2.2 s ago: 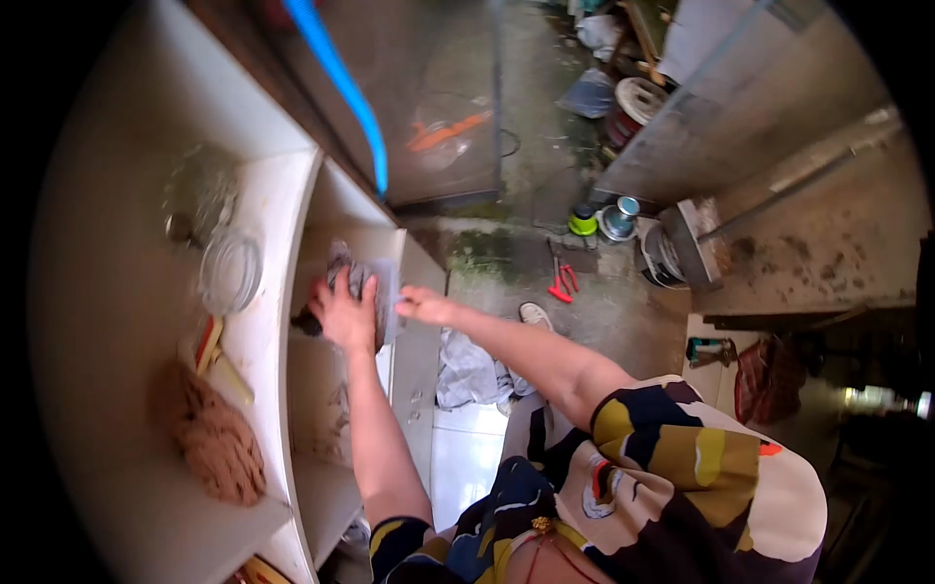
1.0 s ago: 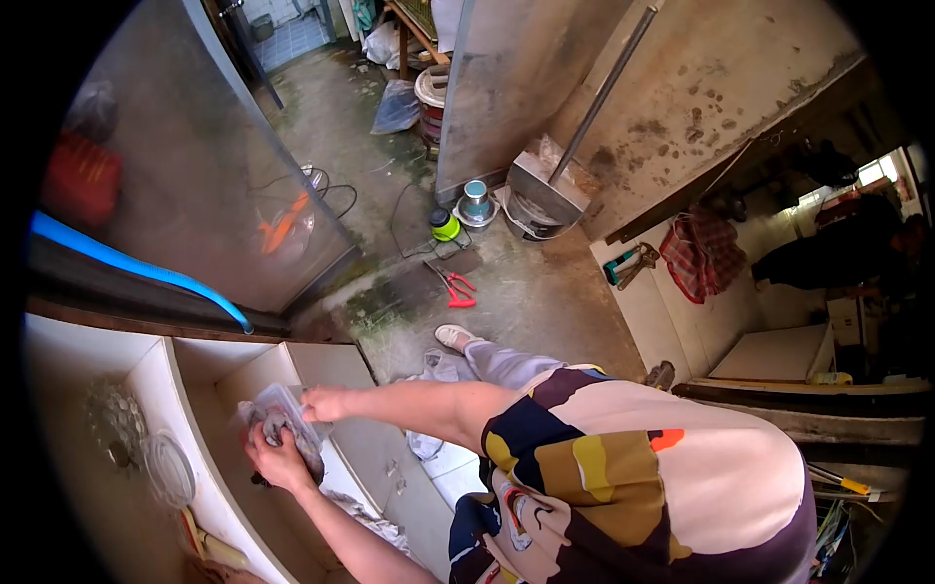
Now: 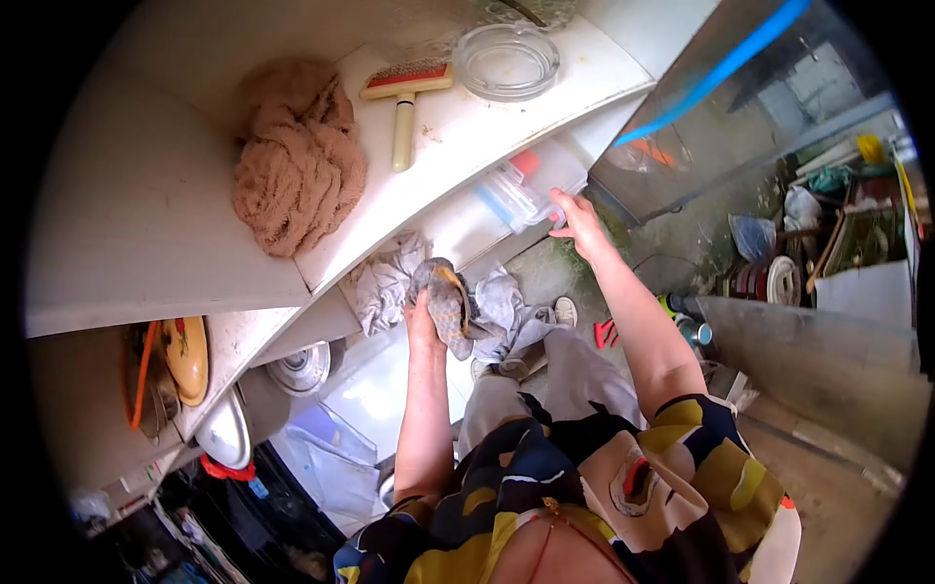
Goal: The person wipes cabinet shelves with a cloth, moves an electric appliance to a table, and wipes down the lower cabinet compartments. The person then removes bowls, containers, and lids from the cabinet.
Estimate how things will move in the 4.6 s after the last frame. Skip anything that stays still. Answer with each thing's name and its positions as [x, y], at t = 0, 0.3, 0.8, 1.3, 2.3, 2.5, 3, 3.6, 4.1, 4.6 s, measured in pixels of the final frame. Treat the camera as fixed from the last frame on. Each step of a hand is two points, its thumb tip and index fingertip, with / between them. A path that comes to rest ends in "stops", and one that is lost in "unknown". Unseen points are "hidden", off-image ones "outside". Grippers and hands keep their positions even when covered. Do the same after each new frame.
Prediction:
clear plastic storage box: [532, 184] [536, 179] [527, 172] [518, 161] [556, 169] [550, 170] [550, 170] [555, 171] [587, 151] [562, 178]
gray patterned rag: [446, 304] [481, 238] [566, 305] [469, 383] [517, 306] [499, 288] hidden hidden hidden hidden
white cloth: [384, 285] [384, 285] [384, 285] [384, 285] [384, 285] [384, 285] [384, 285] [375, 308] [556, 176] [543, 186]
left hand: [423, 282]/[431, 273] [460, 223]/[439, 221] [578, 259]/[553, 237] [458, 302]/[446, 286] [485, 282]/[491, 275] [469, 265]/[489, 256] [375, 211]/[376, 209] [366, 312]/[351, 307] [589, 189]/[575, 165] [496, 155]/[483, 149]
right hand: [554, 187]/[548, 195] [550, 185]/[549, 191] [556, 175]/[554, 176] [557, 163]/[557, 163] [579, 166]/[573, 171] [571, 165]/[569, 173] [571, 165]/[571, 173] [571, 164]/[570, 173] [575, 177]/[566, 170] [567, 172]/[566, 189]

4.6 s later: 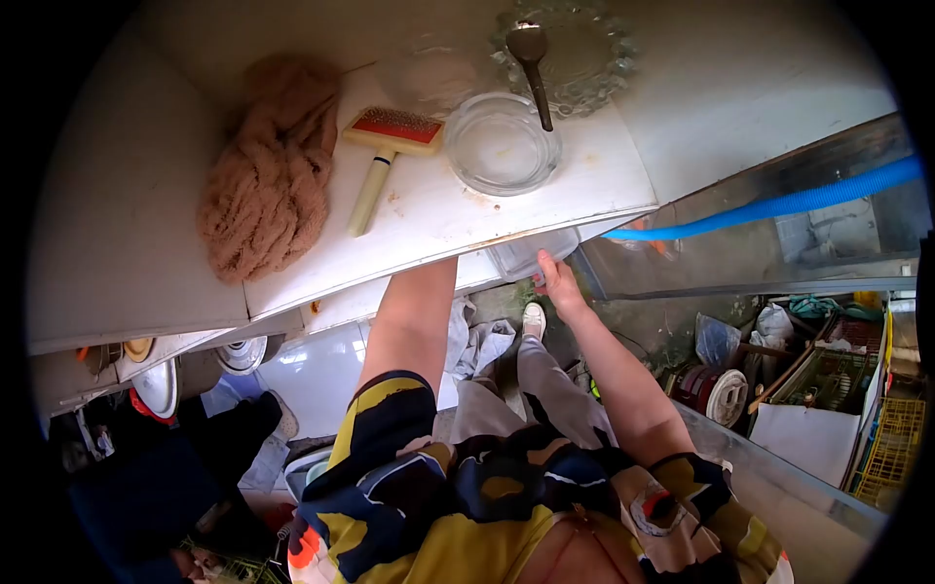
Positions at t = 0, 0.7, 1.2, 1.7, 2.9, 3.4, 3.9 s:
clear plastic storage box: [535, 253] [535, 240] [525, 248] [538, 247] [536, 240] [521, 230] [520, 231]
white cloth: [509, 263] [485, 272] [381, 287] [491, 263] [489, 260] [550, 345] [570, 379]
left hand: [481, 205]/[471, 194] [463, 289]/[460, 275] [370, 294]/[367, 284] [504, 281]/[491, 266] [496, 268]/[484, 262] [551, 361]/[545, 330] [564, 391]/[584, 381]

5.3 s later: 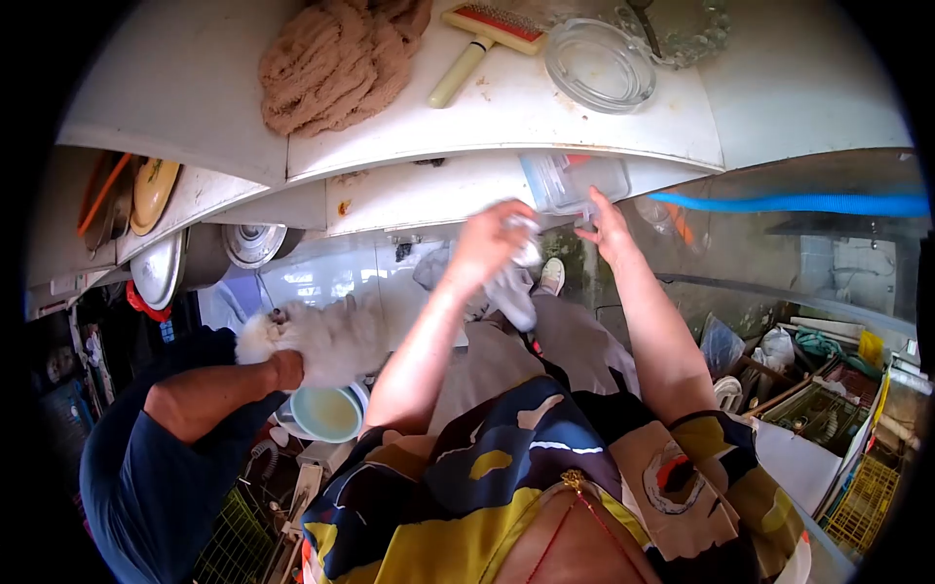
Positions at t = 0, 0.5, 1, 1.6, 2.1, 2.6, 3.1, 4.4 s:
white cloth: [514, 263] [481, 188] [469, 192] [373, 197] [355, 236] [360, 366] [356, 405] [232, 366]
left hand: [527, 231]/[534, 218] [520, 207]/[528, 196] [516, 214]/[531, 200] [373, 216]/[383, 200] [387, 259]/[384, 241] [350, 351]/[342, 338] [332, 395]/[329, 385] [228, 366]/[234, 333]
right hand: [593, 187]/[587, 192] [599, 188]/[591, 193] [601, 189]/[593, 194] [600, 189]/[595, 193] [599, 190]/[591, 191] [603, 182]/[599, 184] [611, 180]/[597, 183] [239, 364]/[229, 317]

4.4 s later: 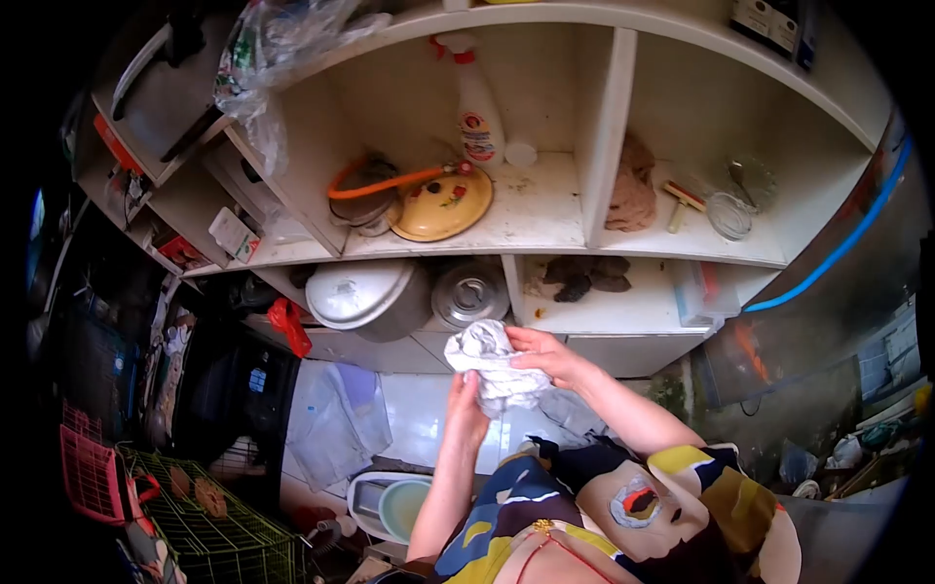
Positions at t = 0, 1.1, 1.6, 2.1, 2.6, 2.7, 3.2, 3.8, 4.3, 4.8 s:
white cloth: [497, 366] [607, 358] [651, 307] [650, 296] stops
orange gas hose: [387, 184] [387, 184] [387, 184] [387, 184] [367, 190] [369, 191] [398, 117] [378, 177] [392, 210] [392, 210]
round mesh strainer: [362, 190] [362, 190] [362, 190] [362, 190] [362, 190] [362, 190] [364, 194] [312, 225] [295, 260] [301, 271]
small steel bowl: [373, 219] [373, 219] [373, 219] [373, 219] [373, 219] [373, 219] [373, 219] [373, 219] [379, 229] [394, 253]
left hand: [478, 372]/[477, 355] [547, 381]/[537, 349] [496, 418]/[491, 402] [393, 302]/[391, 288] [341, 250]/[333, 237] [341, 239]/[337, 233] [341, 206]/[350, 219] [286, 261]/[297, 262] [273, 300]/[282, 302] [276, 311]/[286, 308]
right hand: [511, 363]/[496, 333] [620, 324]/[602, 329] [668, 292]/[657, 294] [508, 279]/[501, 278] [423, 186]/[414, 169] [419, 183]/[410, 169] [444, 147]/[440, 141] [397, 182]/[413, 178] [404, 204]/[410, 204] [423, 232]/[429, 229]

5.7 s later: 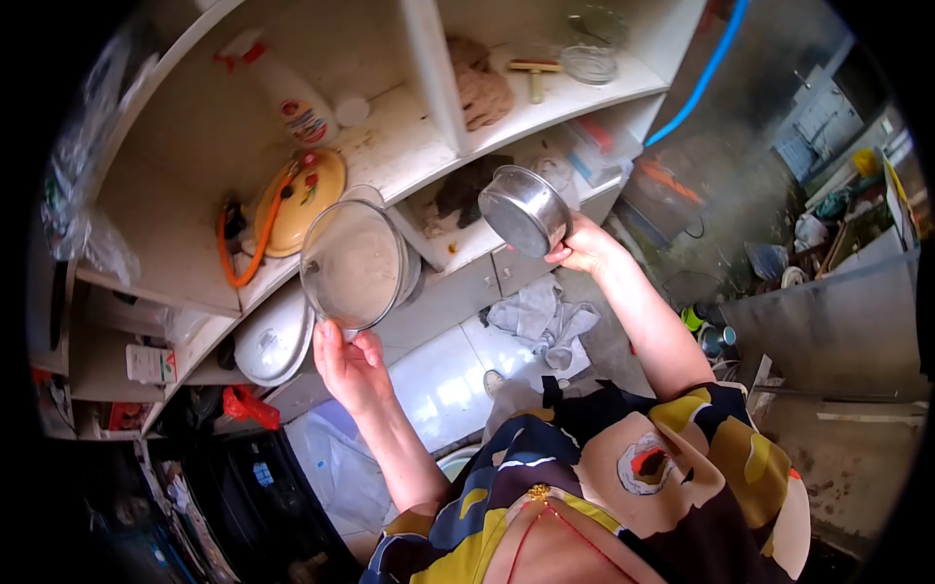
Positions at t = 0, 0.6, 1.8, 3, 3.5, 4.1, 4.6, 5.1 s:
round mesh strainer: [352, 264] [551, 216] [614, 256] [743, 346] [755, 415] [758, 440] [751, 442] [766, 408]
small steel bowl: [523, 210] [601, 235] [630, 263] [728, 324] [763, 347] [794, 409] [793, 379] [796, 378]
long-handled metal dustpan: hidden [756, 395] [756, 395] [756, 395] [756, 395] [764, 396] [748, 375] [748, 368]
left hand: [325, 328]/[336, 321] [508, 247]/[512, 260] [583, 245]/[579, 255] [721, 325]/[725, 305] [763, 327]/[772, 335] [802, 397]/[805, 411] [797, 372]/[798, 378] [800, 372]/[801, 375]
right hand: [540, 228]/[524, 223] [624, 240]/[624, 233] [638, 283]/[644, 257] [747, 365]/[745, 357] [747, 423]/[745, 423] [753, 448]/[750, 449] [747, 451]/[744, 451] [757, 420]/[753, 422]

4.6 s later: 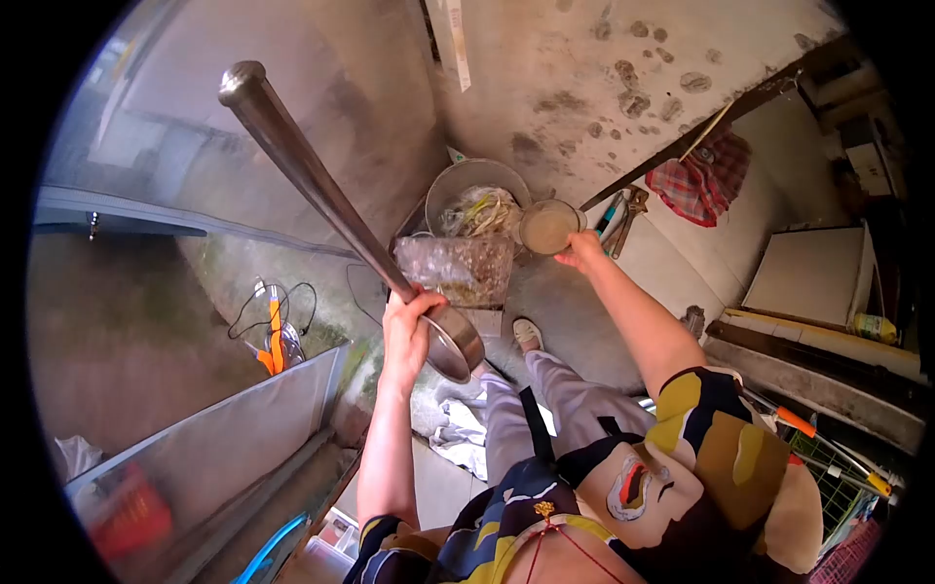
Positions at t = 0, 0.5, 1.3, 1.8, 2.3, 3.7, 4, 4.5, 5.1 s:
round mesh strainer: [549, 228] [490, 217] hidden hidden hidden hidden hidden hidden hidden
small steel bowl: [451, 343] [450, 359] [488, 246] [401, 295] [360, 309] hidden hidden hidden hidden
long-handled metal dustpan: [453, 277] [445, 292] [479, 197] [470, 211] [470, 211] hidden hidden hidden hidden
left hand: [430, 313]/[440, 302] [431, 325]/[435, 317] [445, 239]/[459, 203] [401, 322]/[386, 298] [372, 396]/[367, 387] [477, 523]/[469, 518] [490, 554]/[484, 550] outside outside
right hand: [564, 237]/[563, 233] [515, 241]/[517, 230] [494, 242]/[487, 223] [422, 296]/[419, 278] [364, 301]/[367, 286] [444, 316]/[450, 313] [399, 404]/[399, 405] [438, 502]/[432, 498] outside

